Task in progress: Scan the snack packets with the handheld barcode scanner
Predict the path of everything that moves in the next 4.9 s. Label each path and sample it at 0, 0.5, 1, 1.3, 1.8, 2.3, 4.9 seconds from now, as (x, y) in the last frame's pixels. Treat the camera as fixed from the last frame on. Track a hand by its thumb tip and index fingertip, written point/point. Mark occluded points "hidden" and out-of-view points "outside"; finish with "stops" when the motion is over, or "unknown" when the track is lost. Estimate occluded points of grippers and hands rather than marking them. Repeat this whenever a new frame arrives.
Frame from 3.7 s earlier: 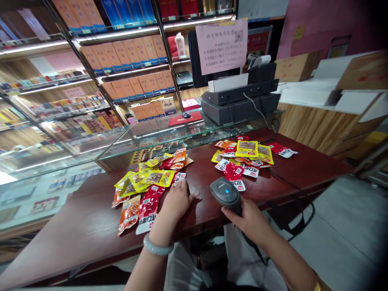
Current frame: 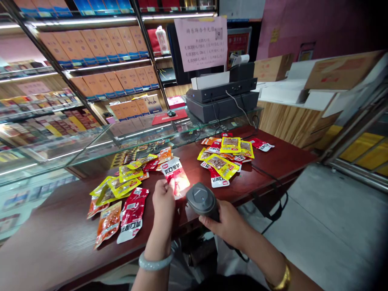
gray handheld barcode scanner: (203, 202) (213, 191) (235, 181) (224, 186) (211, 188) (206, 192) (234, 179)
red and white snack packet: (175, 176) (191, 170) (221, 159) stops
orange snack packet: (165, 154) (165, 154) (165, 154) (165, 154) (172, 164) (174, 174) (217, 143)
orange snack packet: hidden (167, 163) (167, 163) (167, 163) (167, 163) (167, 163) (180, 172)
left hand: (172, 179)/(171, 184) (193, 170)/(189, 175) unknown
right hand: (200, 218)/(199, 212) (210, 205)/(208, 197) (229, 191)/(233, 199) (219, 197)/(218, 197) (206, 201)/(205, 195) (202, 206)/(201, 198) (229, 191)/(229, 193)

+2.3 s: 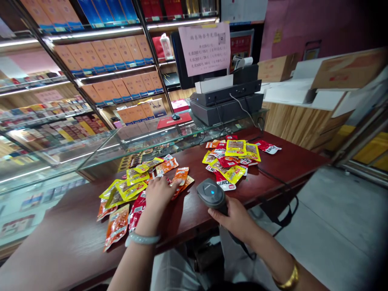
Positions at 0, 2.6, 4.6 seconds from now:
gray handheld barcode scanner: (212, 196) (241, 183) (239, 184)
orange snack packet: (179, 177) (222, 146) hidden
orange snack packet: (179, 187) (184, 176) hidden
left hand: (177, 179)/(168, 180) (191, 171)/(187, 168) unknown
right hand: (209, 211)/(207, 202) (236, 195)/(236, 197) (235, 197)/(233, 193)

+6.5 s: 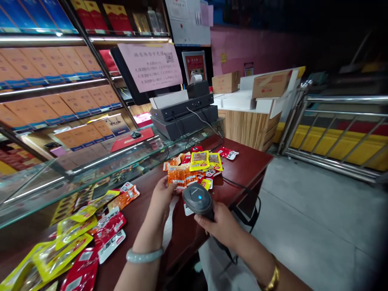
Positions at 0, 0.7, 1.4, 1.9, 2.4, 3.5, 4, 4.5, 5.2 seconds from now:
gray handheld barcode scanner: (199, 200) (192, 213) (182, 224) (180, 220) (187, 219) (192, 215) (189, 220) (190, 220) (185, 219)
orange snack packet: (178, 175) (173, 164) stops
red and white snack packet: (109, 227) (109, 227) (129, 221) (145, 212) (155, 209) (151, 229) (153, 225) (142, 210) (148, 201)
red and white snack packet: (112, 246) (112, 246) (112, 246) (112, 246) (112, 246) (125, 236) (113, 254) stops
left hand: (181, 182)/(177, 175) (141, 229)/(125, 217) (133, 224)/(128, 221) (144, 212)/(143, 211) (154, 215)/(151, 212) (131, 239)/(137, 234) (153, 233)/(142, 229) (141, 213)/(136, 222) (149, 205)/(142, 215)
right hand: (193, 217)/(191, 208) (189, 231)/(198, 239) (177, 248)/(177, 239) (176, 244)/(174, 232) (182, 242)/(181, 231) (188, 236)/(188, 227) (186, 241)/(185, 229) (186, 243)/(185, 232) (182, 241)/(180, 230)

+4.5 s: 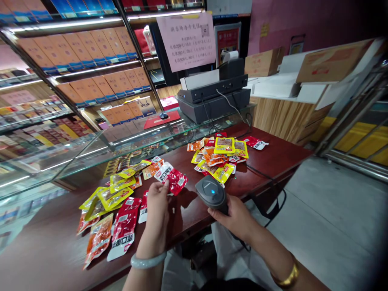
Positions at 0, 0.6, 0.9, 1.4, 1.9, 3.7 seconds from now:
gray handheld barcode scanner: (212, 194) (208, 191) (220, 184) (230, 181) (192, 167) (193, 169)
red and white snack packet: (171, 178) (177, 171) (199, 156) (207, 145) (211, 142) (211, 142)
orange snack packet: (150, 171) (150, 171) (150, 171) (150, 171) (157, 166) (170, 155)
left hand: (170, 180)/(165, 186) (177, 174)/(171, 181) (198, 156)/(190, 162) (204, 142)/(203, 145) (162, 165)/(162, 165) (162, 150)/(161, 159)
right hand: (208, 211)/(206, 203) (205, 208)/(203, 199) (215, 199)/(212, 189) (226, 194)/(224, 188) (183, 176)/(188, 178) (188, 179)/(189, 173)

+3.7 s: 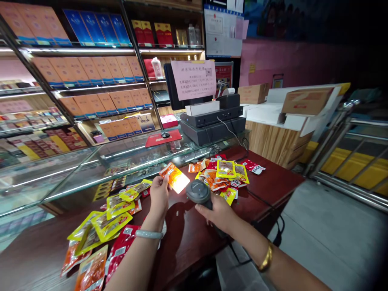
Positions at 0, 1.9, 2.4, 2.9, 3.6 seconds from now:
gray handheld barcode scanner: (199, 194) (201, 203) (201, 197) (201, 191) (165, 189)
orange snack packet: (175, 178) (199, 167) stops
red and white snack packet: hidden (180, 198) (191, 188) (202, 177) (202, 177)
left hand: (169, 173)/(166, 182) (176, 205)/(172, 201) unknown
right hand: (195, 206)/(195, 198) (198, 218)/(196, 207) (197, 211)/(196, 202) (198, 203)/(199, 203) (161, 198)/(168, 199)

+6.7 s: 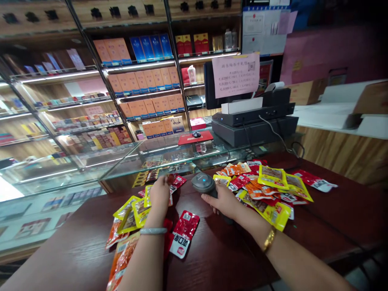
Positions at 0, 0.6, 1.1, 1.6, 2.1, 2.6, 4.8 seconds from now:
orange snack packet: (169, 179) (179, 181) (188, 182) (191, 183) (193, 184) hidden hidden
red and white snack packet: (178, 183) (178, 183) (178, 183) (178, 183) (178, 183) hidden (198, 200)

